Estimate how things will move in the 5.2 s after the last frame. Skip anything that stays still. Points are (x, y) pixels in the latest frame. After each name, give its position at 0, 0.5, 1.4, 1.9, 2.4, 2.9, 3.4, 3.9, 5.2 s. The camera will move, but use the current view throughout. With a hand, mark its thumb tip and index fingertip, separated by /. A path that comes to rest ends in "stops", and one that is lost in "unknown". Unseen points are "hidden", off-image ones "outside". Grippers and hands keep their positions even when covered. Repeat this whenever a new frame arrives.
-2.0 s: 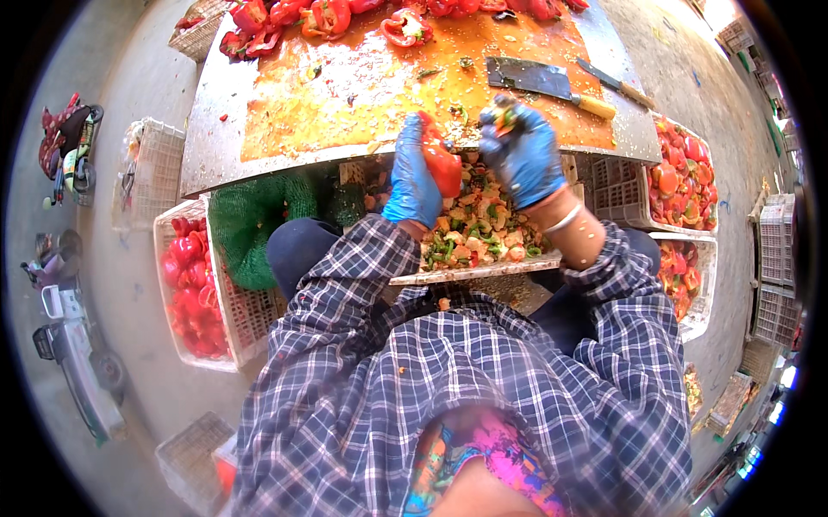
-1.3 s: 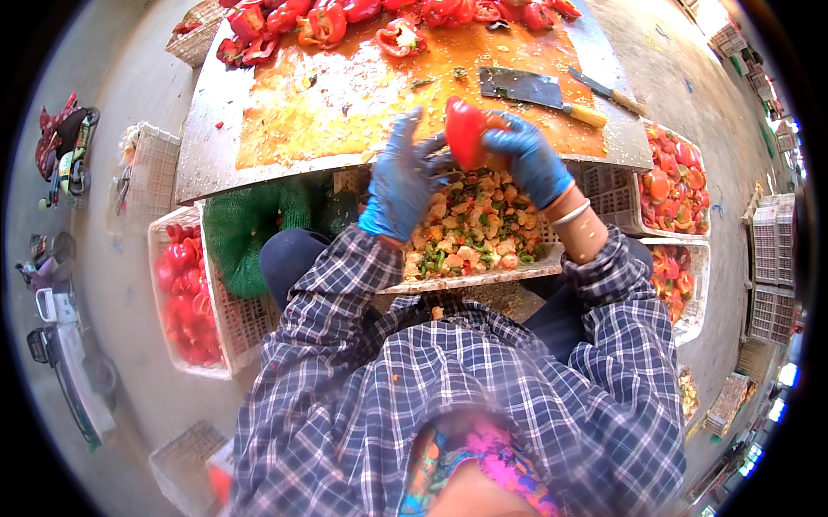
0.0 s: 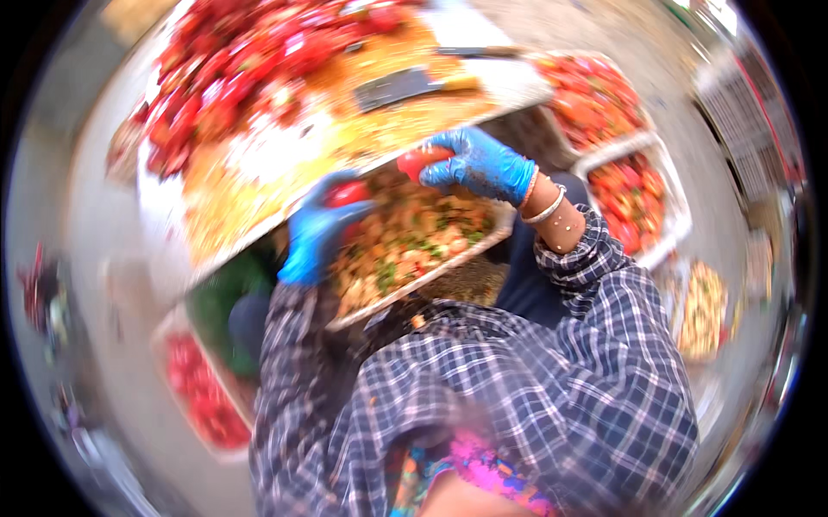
red pepper piece: (347, 199) (183, 281) hidden hidden hidden hidden hidden hidden hidden
torn red pepper piece: (420, 162) (676, 219) hidden hidden hidden hidden hidden hidden hidden
small cut red pepper: (281, 101) (281, 101) (271, 95) (278, 171) (330, 226) (328, 209) (333, 215) (332, 208) (157, 392)
left hand: (355, 202)/(344, 175) (161, 307)/(147, 302) (167, 313)/(162, 300) (259, 182)/(256, 168) (307, 190)/(319, 180) (295, 187)/(303, 187) (318, 188)/(320, 188) (296, 197)/(306, 192) (144, 394)/(143, 387)
right hand: (428, 171)/(422, 162) (651, 194)/(650, 193) (286, 98)/(271, 98) (277, 195)/(290, 171) (323, 226)/(321, 221) (344, 193)/(340, 185) (324, 213)/(321, 166) (355, 204)/(355, 168) (312, 78)/(305, 58)

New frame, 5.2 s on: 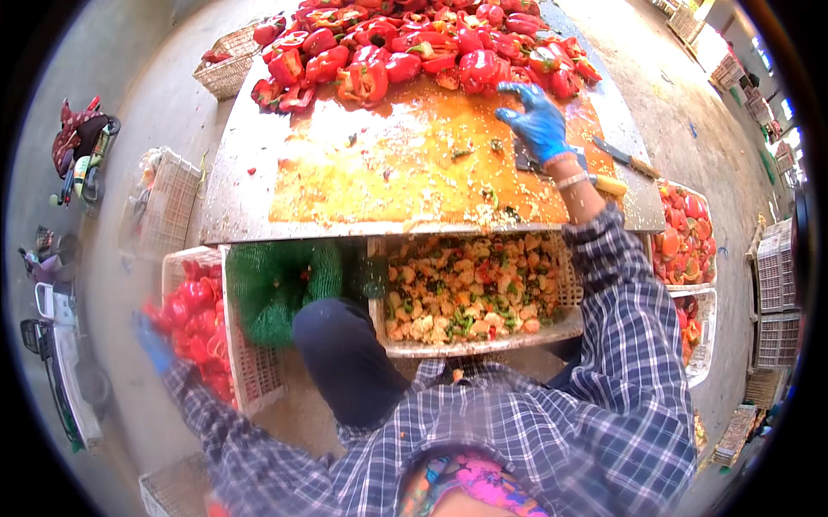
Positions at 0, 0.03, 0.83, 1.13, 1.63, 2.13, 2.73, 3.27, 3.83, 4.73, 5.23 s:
large red bell pepper: (480, 71) (480, 71) (433, 156) (459, 167) (521, 123) (512, 134) (505, 122) (457, 164) (440, 181) (527, 292) (514, 252)
red bell pepper half: hidden hidden hidden (423, 217) (414, 224) (421, 244) (146, 291) hidden hidden hidden hidden
left hand: (146, 315)/(146, 305) (152, 322)/(151, 315) (453, 175)/(415, 138) (441, 223)/(424, 165) (407, 232)/(426, 173) (411, 208)/(439, 187) (157, 273)/(126, 275) (413, 195)/(400, 178) (442, 190)/(429, 161) (520, 289)/(521, 229) (490, 212)/(496, 212)
right hand: (499, 112)/(500, 89) (497, 103)/(499, 74) (437, 172)/(457, 125) (481, 150)/(444, 159) (521, 120)/(514, 114) (420, 216)/(413, 204) (511, 114)/(525, 94) (456, 164)/(453, 145) (443, 194)/(438, 167) (507, 324)/(480, 270) (479, 275)/(501, 219)

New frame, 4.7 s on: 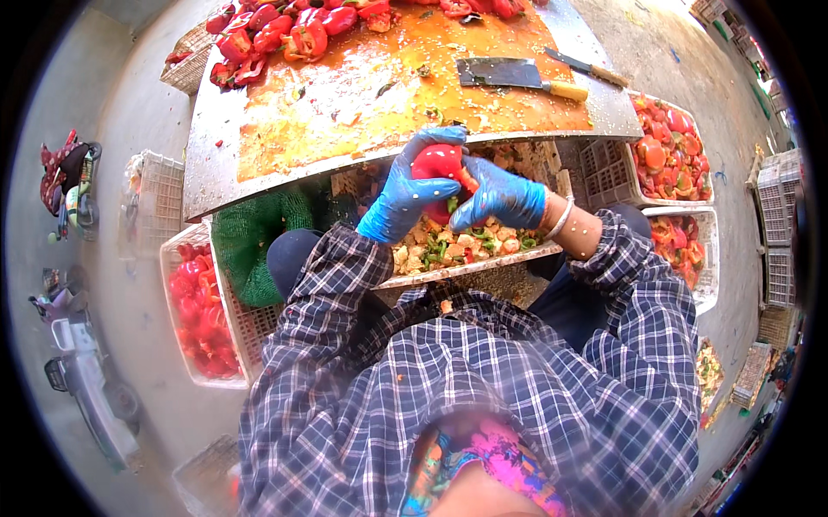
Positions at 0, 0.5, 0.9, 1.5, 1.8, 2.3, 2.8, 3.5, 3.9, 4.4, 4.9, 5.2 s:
large red bell pepper: (439, 171) (430, 142) (434, 140) (430, 123) (425, 116) (442, 131) (428, 124) (413, 120) (386, 123) (408, 129) (405, 129) (407, 140)
pepper core with green stem: hidden (439, 166) (445, 137) (445, 130) (453, 104) (455, 105) (496, 90) (560, 102) stops
left hand: (460, 188)/(453, 132) (417, 122)/(430, 123) (410, 119)/(425, 110) (404, 117)/(418, 107) (397, 105)/(424, 94) (430, 116)/(438, 108) (424, 130)/(429, 119) (378, 95)/(413, 86) (367, 102)/(393, 92) (374, 107)/(397, 100) (393, 110)/(404, 104) (387, 118)/(402, 113)
right hand: (452, 226)/(417, 179) (422, 187)/(435, 130) (434, 153)/(432, 127) (465, 110)/(436, 112) (466, 103)/(462, 88) (448, 112)/(464, 92) (502, 85)/(493, 72) (433, 133)/(411, 115) (416, 131)/(396, 110) (430, 107)/(436, 73) (413, 127)/(434, 126) (434, 102)/(421, 104)

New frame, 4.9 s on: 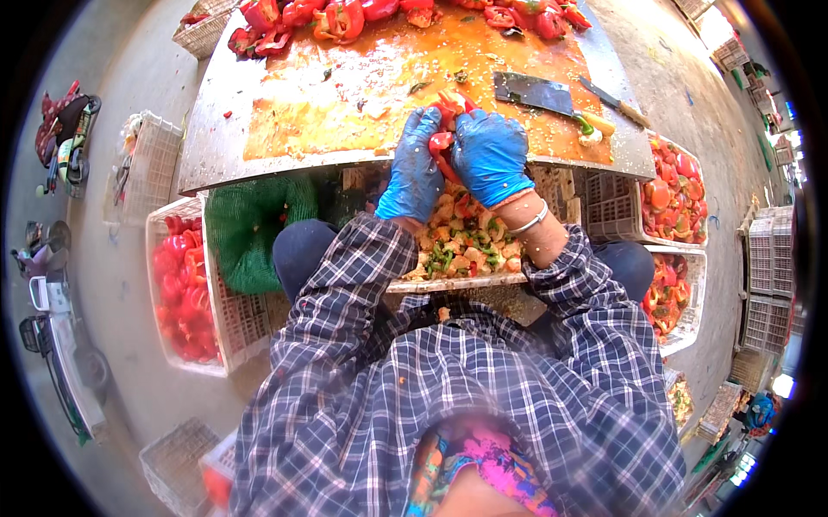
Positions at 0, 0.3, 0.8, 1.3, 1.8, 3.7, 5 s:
large red bell pepper: (448, 133) (452, 143) (436, 136) (444, 138) (304, 130) hidden hidden
cut red pepper: (501, 17) (501, 17) (501, 17) (501, 17) (501, 17) (516, 27) (470, 155)
left hand: (431, 111)/(443, 106) (421, 118)/(436, 115) (419, 119)/(430, 114) (411, 116)/(423, 114) (289, 119)/(301, 108) (182, 202)/(176, 198) (470, 162)/(474, 135)
right hand: (445, 131)/(466, 134) (480, 111)/(464, 110) (429, 152)/(431, 147) (458, 156)/(461, 140) (487, 79)/(476, 67) (504, 43)/(521, 11) (486, 159)/(486, 145)

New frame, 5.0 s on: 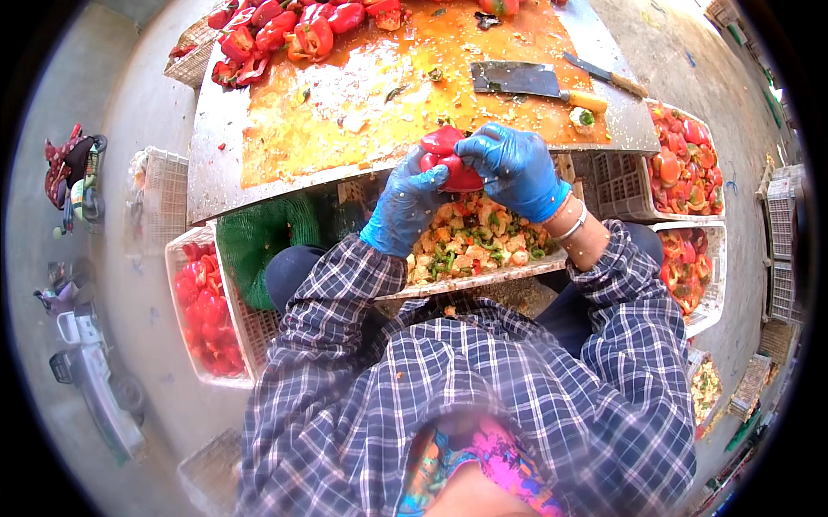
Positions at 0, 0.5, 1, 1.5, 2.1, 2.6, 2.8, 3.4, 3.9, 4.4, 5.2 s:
cut red pepper: (449, 159) (445, 149) (434, 162) (445, 180) (421, 164) (392, 165) (166, 221) hidden hidden hidden hidden
red pepper with green patch: (498, 5) (498, 5) (498, 5) (498, 5) (498, 5) (498, 5) (498, 5) (498, 5) (486, 12) (407, 108) (439, 219)
dark pepper scrap: (488, 21) (488, 21) (488, 21) (488, 21) (488, 21) (488, 21) (488, 21) (399, 115) hidden hidden hidden
left hand: (445, 168)/(451, 136) (439, 168)/(438, 120) (415, 140)/(436, 126) (435, 137)/(440, 136) (385, 124)/(419, 108) (368, 128)/(383, 134) (135, 207)/(147, 186) (193, 256)/(183, 240) (298, 164)/(286, 133) (362, 106)/(414, 91) (428, 167)/(432, 150)
right hand: (465, 160)/(462, 147) (460, 171)/(447, 137) (440, 191)/(437, 168) (454, 149)/(445, 147) (462, 171)/(447, 147) (463, 155)/(452, 153) (484, 134)/(474, 122) (423, 154)/(401, 122) (478, 9)/outside (419, 137)/(413, 94) (428, 208)/(424, 184)

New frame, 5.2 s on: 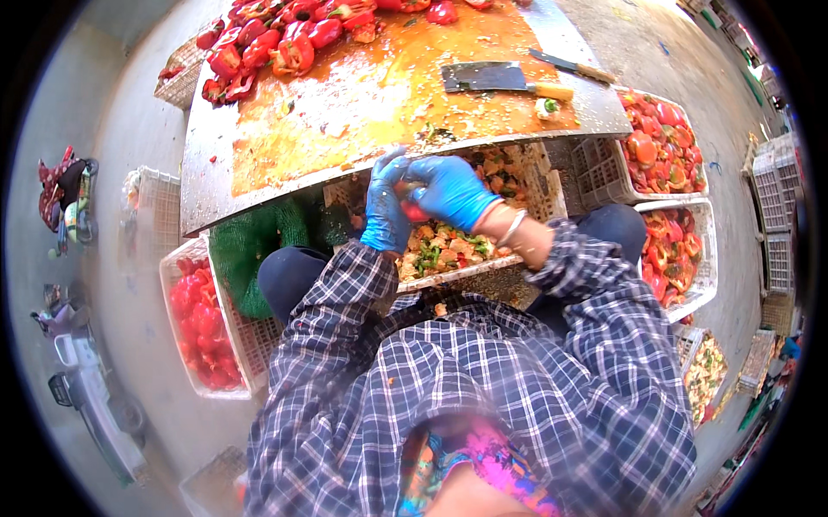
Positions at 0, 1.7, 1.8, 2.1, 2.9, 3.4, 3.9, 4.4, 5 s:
white crate of pepper cores: (450, 222) (450, 222) (470, 203) (446, 204) (461, 201) (466, 212) stops
left hand: (402, 159)/(406, 146) (382, 219)/(346, 199) (372, 216)/(334, 200) (347, 224)/(338, 221) (420, 221)/(408, 218) (221, 175)/(251, 170) (253, 102)/(275, 100) (365, 109)/(368, 106) (375, 129)/(379, 128)
right hand: (405, 200)/(400, 178) (606, 181)/(613, 175) (582, 182)/(592, 175) (542, 182)/(550, 169) (494, 219)/(503, 221) (465, 346)/(465, 350) (473, 314)/(475, 315) (521, 166)/(508, 156) (475, 18)/(468, 14)

